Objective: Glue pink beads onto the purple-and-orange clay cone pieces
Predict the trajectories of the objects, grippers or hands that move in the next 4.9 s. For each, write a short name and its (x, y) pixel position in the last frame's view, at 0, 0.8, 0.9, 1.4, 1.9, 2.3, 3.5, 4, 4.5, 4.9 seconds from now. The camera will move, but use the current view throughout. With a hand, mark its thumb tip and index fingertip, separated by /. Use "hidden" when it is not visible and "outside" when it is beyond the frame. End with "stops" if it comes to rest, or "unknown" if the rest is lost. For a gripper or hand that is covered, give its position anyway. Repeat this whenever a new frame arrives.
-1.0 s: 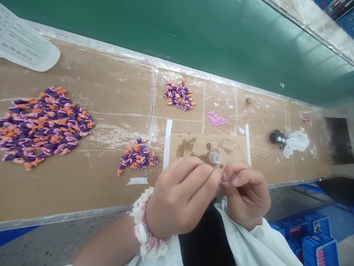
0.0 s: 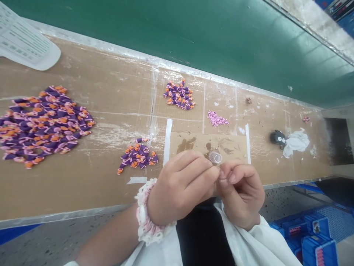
left hand: (215, 176)/(218, 181) (214, 174)/(215, 186) (211, 172)/(215, 186) (212, 172)/(215, 184) (216, 174)/(214, 184) (214, 174)/(214, 179) (213, 177)/(216, 180) (214, 174)/(215, 178) (215, 175)/(218, 178) (222, 179)/(223, 187)
right hand: (221, 182)/(230, 185) (221, 181)/(231, 185) (222, 181)/(231, 180) (223, 181)/(232, 176) (220, 180)/(233, 181) (220, 180)/(231, 187) unknown

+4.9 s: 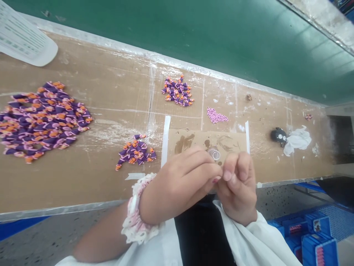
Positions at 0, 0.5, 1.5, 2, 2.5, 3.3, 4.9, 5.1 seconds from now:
left hand: (217, 176)/(219, 184) (223, 177)/(220, 186) (195, 180)/(199, 168) (190, 175)/(195, 170) (187, 171)/(196, 181) (183, 178)/(193, 195) (181, 193)/(192, 197) (185, 192)/(196, 196)
right hand: (228, 177)/(240, 182) (229, 177)/(239, 176) (196, 186)/(192, 185) (193, 185)/(189, 185) (196, 181)/(187, 181) (204, 168)/(189, 179) (203, 186)/(195, 192) (205, 188)/(193, 193)

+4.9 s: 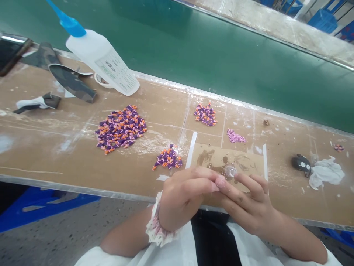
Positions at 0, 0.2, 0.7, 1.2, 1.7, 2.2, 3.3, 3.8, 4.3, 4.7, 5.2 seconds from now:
left hand: (210, 190)/(220, 191) (212, 190)/(223, 191) (211, 184)/(224, 191) (211, 187)/(220, 190) (209, 182)/(225, 183) (199, 154)/(203, 142) (169, 147)/(175, 130) (164, 144)/(169, 129) (164, 145)/(172, 129) (165, 146)/(175, 130) (165, 146)/(175, 129)
right hand: (222, 194)/(215, 198) (224, 196)/(214, 199) (223, 196)/(214, 198) (223, 189)/(213, 191) (223, 190)/(214, 190) (189, 192)/(198, 168) (241, 186)/(249, 194) (251, 191)/(253, 191) (251, 194)/(258, 196) (252, 196)/(259, 197) (254, 197)/(262, 199)

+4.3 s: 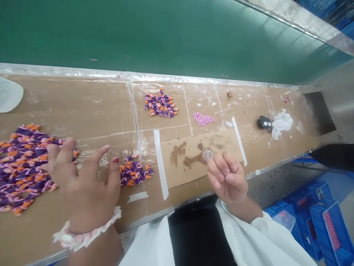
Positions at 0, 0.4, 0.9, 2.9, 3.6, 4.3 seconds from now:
left hand: (116, 163)/(109, 141) (118, 163)/(115, 141) (117, 163)/(116, 140) (131, 145)/(134, 149) (179, 142)/(178, 133) (186, 142)/(186, 143)

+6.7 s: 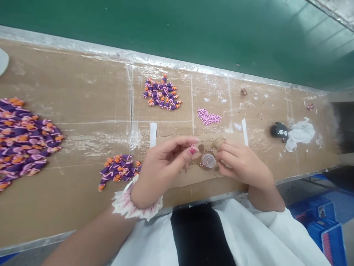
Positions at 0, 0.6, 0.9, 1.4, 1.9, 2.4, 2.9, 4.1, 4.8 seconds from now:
purple-and-orange clay cone piece: (195, 149) (199, 152) (208, 162) (206, 163) (207, 167) hidden hidden hidden hidden
purple-and-orange clay cone piece: hidden hidden hidden hidden hidden hidden (143, 165) (201, 149) (207, 155)
left hand: (195, 149)/(199, 141) (207, 154)/(203, 147) (215, 163)/(211, 162) (214, 168)/(209, 165) (211, 169)/(208, 166) (158, 101)/(155, 91) (147, 167)/(131, 181) (205, 148)/(203, 148) (210, 155)/(211, 159)
right hand: (219, 160)/(219, 166) (219, 159)/(219, 167) (214, 165)/(216, 172) (214, 166)/(213, 175) (214, 170)/(212, 176) (222, 156)/(222, 160) (220, 149)/(224, 153) (222, 126)/(221, 130) (212, 156)/(211, 159)

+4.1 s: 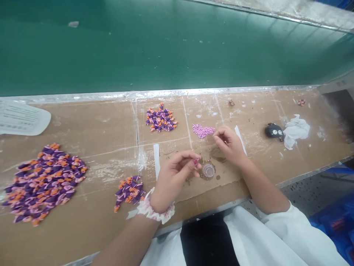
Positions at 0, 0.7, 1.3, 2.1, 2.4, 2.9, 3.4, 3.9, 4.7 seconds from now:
purple-and-orange clay cone piece: (197, 160) (203, 165) (199, 161) (195, 156) (194, 156) (205, 167) (207, 170) (205, 172) (176, 134)
left hand: (200, 159)/(199, 160) (205, 165)/(207, 168) (205, 169)/(209, 171) (197, 159)/(199, 151) (200, 158)/(197, 154) (210, 167)/(206, 166) (213, 171)/(206, 170) (214, 175)/(204, 172) (178, 138)/(179, 138)
right hand: (215, 136)/(214, 140) (207, 166)/(206, 168) (210, 169)/(211, 171) (217, 168)/(216, 174) (215, 170)/(216, 174) (215, 170)/(215, 175) (214, 171)/(213, 177) (212, 173)/(212, 180) (224, 160)/(224, 163)

